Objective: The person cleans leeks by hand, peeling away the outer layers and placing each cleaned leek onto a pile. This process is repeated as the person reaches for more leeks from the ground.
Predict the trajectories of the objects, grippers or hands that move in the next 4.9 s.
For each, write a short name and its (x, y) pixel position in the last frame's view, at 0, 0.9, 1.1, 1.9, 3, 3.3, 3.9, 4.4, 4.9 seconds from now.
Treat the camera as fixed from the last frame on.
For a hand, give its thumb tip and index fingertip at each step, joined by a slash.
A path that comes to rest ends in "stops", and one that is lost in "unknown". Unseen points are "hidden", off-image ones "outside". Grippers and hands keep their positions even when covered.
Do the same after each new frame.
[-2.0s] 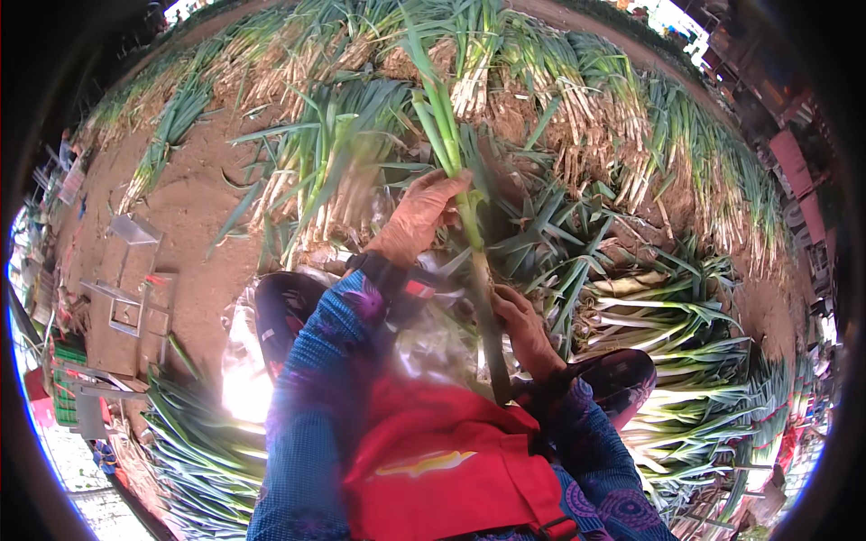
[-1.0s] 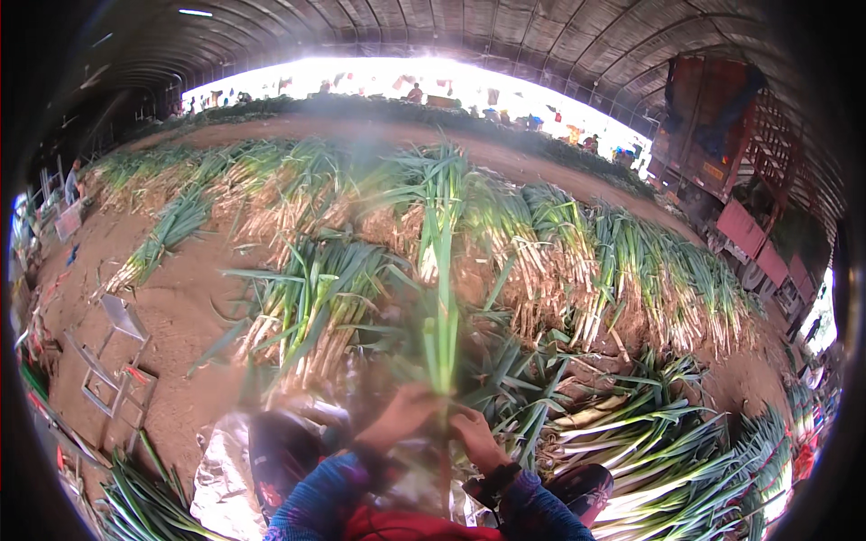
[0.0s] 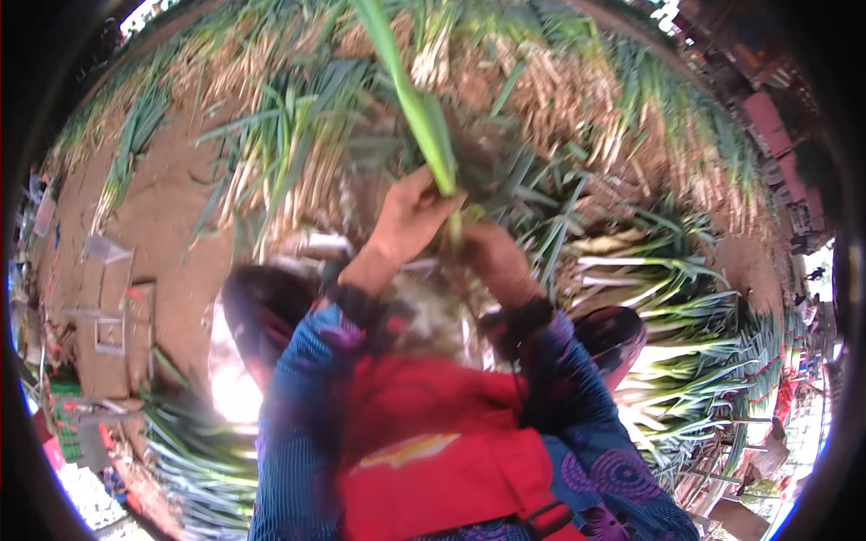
slender leek with green leaves: (448, 192) (411, 204) (399, 200) (251, 209) (636, 247) (708, 424) hidden hidden hidden
left hand: (456, 201)/(451, 170) (407, 209)/(416, 178) (394, 204)/(404, 173) (163, 211)/(170, 192) (458, 179)/(453, 140) (369, 175)/(378, 158) (333, 161)/(355, 150) (318, 162)/(318, 159) (370, 225)/(369, 218)
right hand: (456, 253)/(450, 240) (451, 227)/(447, 232) (463, 229)/(454, 230) (535, 267)/(536, 262) (634, 276)/(620, 265) (700, 431)/(697, 425) (650, 271)/(646, 259) (378, 206)/(371, 208) (324, 215)/(321, 221)

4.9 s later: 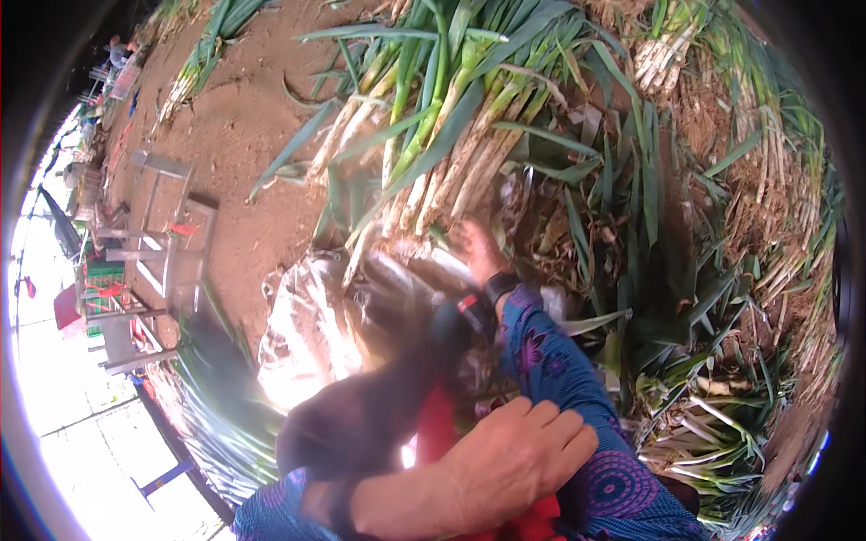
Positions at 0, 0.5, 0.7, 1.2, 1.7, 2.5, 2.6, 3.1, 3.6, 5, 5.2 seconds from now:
thick leek with green leaves: (487, 160) (510, 130) (552, 133) (588, 282) (600, 393) (697, 379) (692, 376) (579, 260) (648, 371) (716, 429) (720, 429)
left hand: (557, 462)/(562, 451) (556, 451)/(577, 423) (551, 449)/(567, 429) (543, 383)/(543, 359) (601, 347)/(605, 352) (717, 454)/(727, 415) (713, 447)/(723, 409) (564, 302)/(561, 261) (651, 431)/(662, 415) (708, 459)/(706, 448) (706, 443)/(703, 437)
right hand: (468, 219)/(461, 217) (481, 180)/(473, 184) (556, 207)/(544, 210) (610, 409)/(596, 419) outside/(585, 529) (691, 451)/(699, 426) (685, 444)/(689, 429) (731, 430)/(728, 431) (680, 437)/(678, 416) (750, 467)/(752, 444) (761, 465)/(758, 452)

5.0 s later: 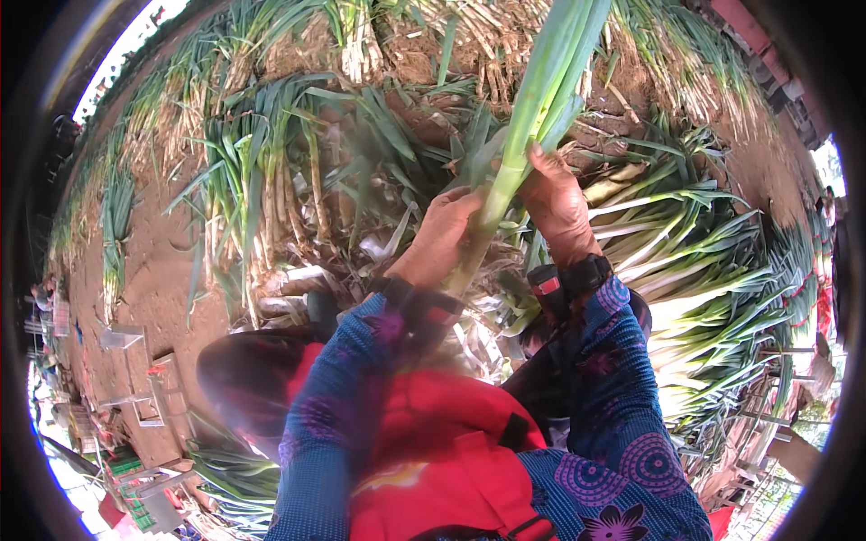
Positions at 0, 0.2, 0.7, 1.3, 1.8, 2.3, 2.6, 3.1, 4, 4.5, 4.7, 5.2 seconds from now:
thick leek with green leaves: (509, 179) (522, 177) (537, 198) (624, 202) (566, 181) (553, 184) (568, 198) (593, 207) (527, 147) (519, 172) (517, 175) (497, 169)
left hand: (487, 191)/(497, 192) (495, 191)/(501, 194) (485, 206)/(497, 215) (286, 276)/(266, 275) (518, 217)/(510, 193) (519, 237)/(510, 217) (444, 226)/(440, 219) (234, 272)/(234, 270) (449, 248)/(442, 238) (423, 262)/(447, 292) (452, 229)/(454, 216) (472, 200)/(473, 184)
right hand: (538, 145)/(517, 137) (559, 131)/(521, 130) (595, 134)/(545, 125) (701, 156)/(683, 143) (630, 132)/(608, 119) (598, 138)/(582, 126) (628, 144)/(619, 139) (673, 169)/(661, 163) (583, 146)/(558, 120) (576, 115)/(549, 112) (565, 121)/(547, 114) (517, 161)/(513, 139)

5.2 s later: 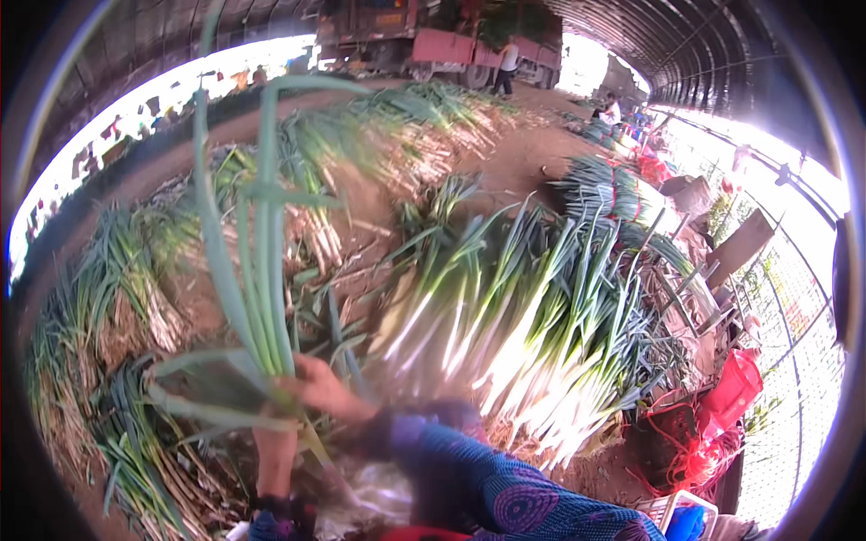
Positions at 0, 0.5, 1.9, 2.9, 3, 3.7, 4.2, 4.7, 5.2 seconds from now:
thick leek with green leaves: (281, 385) (283, 377) (309, 382) (389, 330) (381, 332) (331, 364) (354, 363) (368, 353) (333, 377)
left hand: (289, 414)/(282, 401) (304, 400)/(295, 386) (296, 425)/(299, 419) (199, 502)/(203, 503) (196, 496)/(199, 495) (329, 423)/(314, 415) (276, 463)/(270, 465) outside (327, 436)/(315, 408)
right hand: (277, 380)/(271, 362) (282, 379)/(277, 365) (299, 353)/(276, 356) (420, 264)/(396, 257) (410, 267)/(383, 259) (338, 298)/(330, 301) (371, 286)/(366, 290) (399, 274)/(389, 282) (374, 295)/(362, 304)

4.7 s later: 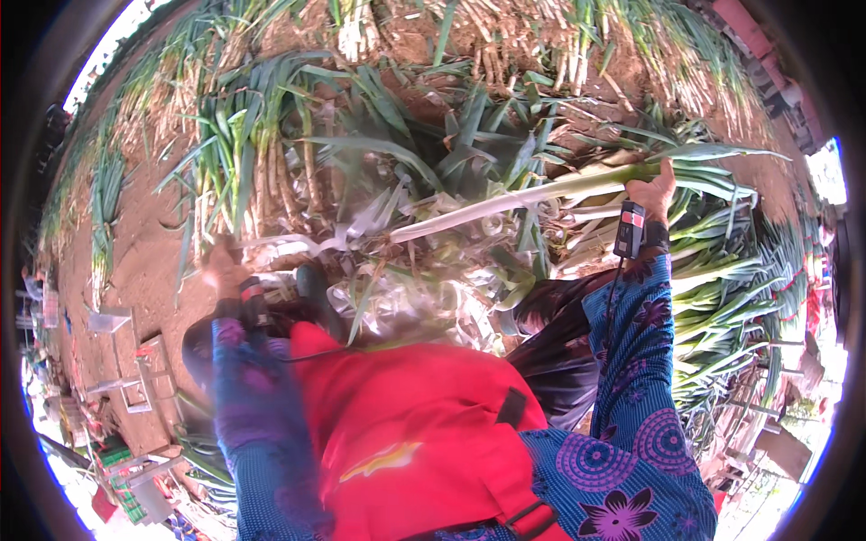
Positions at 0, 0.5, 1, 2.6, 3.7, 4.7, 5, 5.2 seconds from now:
thick leek with green leaves: (582, 185) (558, 175) (559, 168) hidden hidden hidden hidden hidden
leek with broad green leaves: (307, 142) (307, 142) (307, 142) hidden (296, 124) (241, 109) (254, 168) (267, 199)
left hand: (228, 234)/(226, 233) (515, 219)/(536, 185) (369, 207)/(380, 199) (287, 205)/(289, 196) (221, 161)/(221, 155) (242, 175)/(243, 163) (302, 171)/(307, 173) (363, 193)/(379, 204)
right hand: (664, 155)/(649, 151) (636, 148)/(619, 144) (645, 161)/(632, 152) (692, 224)/(696, 216) (335, 195)/(339, 195) (375, 166)/(377, 174) (428, 242)/(432, 249) (462, 286)/(469, 290)

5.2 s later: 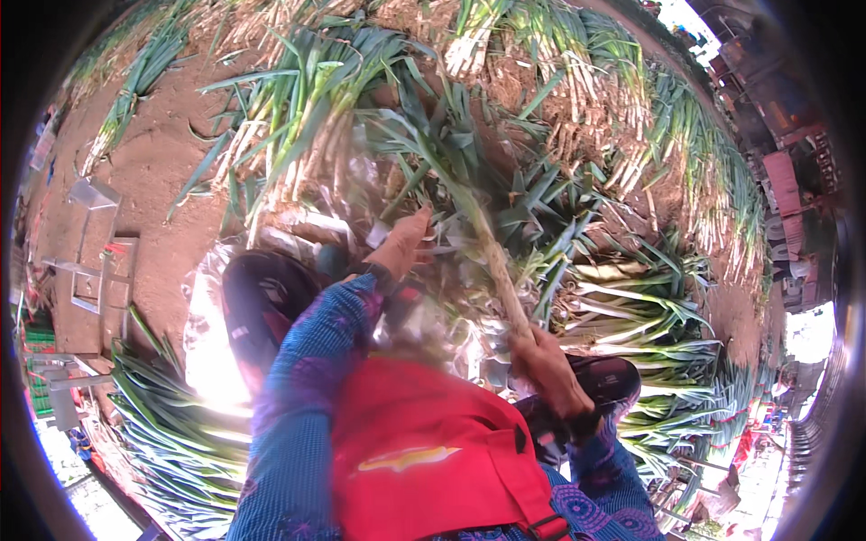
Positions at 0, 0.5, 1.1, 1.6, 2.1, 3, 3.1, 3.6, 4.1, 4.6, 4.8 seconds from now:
leek with broad green leaves: (474, 214) (513, 233) (538, 178) (469, 154) (419, 155) (484, 228) (519, 242) (561, 231) (558, 225) (541, 230) (562, 237)
left hand: (428, 208)/(434, 223) (508, 219)/(512, 223) (549, 166)/(547, 150) (459, 118)/(463, 107) (420, 139)/(419, 128) (482, 238)/(493, 220) (493, 223)/(506, 211) (542, 250)/(548, 234) (539, 230)/(539, 209) (537, 222)/(538, 200) (551, 226)/(551, 212)
right hand: (508, 336)/(508, 340) (538, 420)/(543, 408) (552, 202)/(543, 190) (555, 256)/(554, 251) (576, 262)/(575, 253) (652, 222)/(647, 215) (610, 252)/(609, 238) (576, 210)/(565, 194) (579, 190)/(575, 185) (587, 186)/(565, 179) (607, 196)/(588, 187)

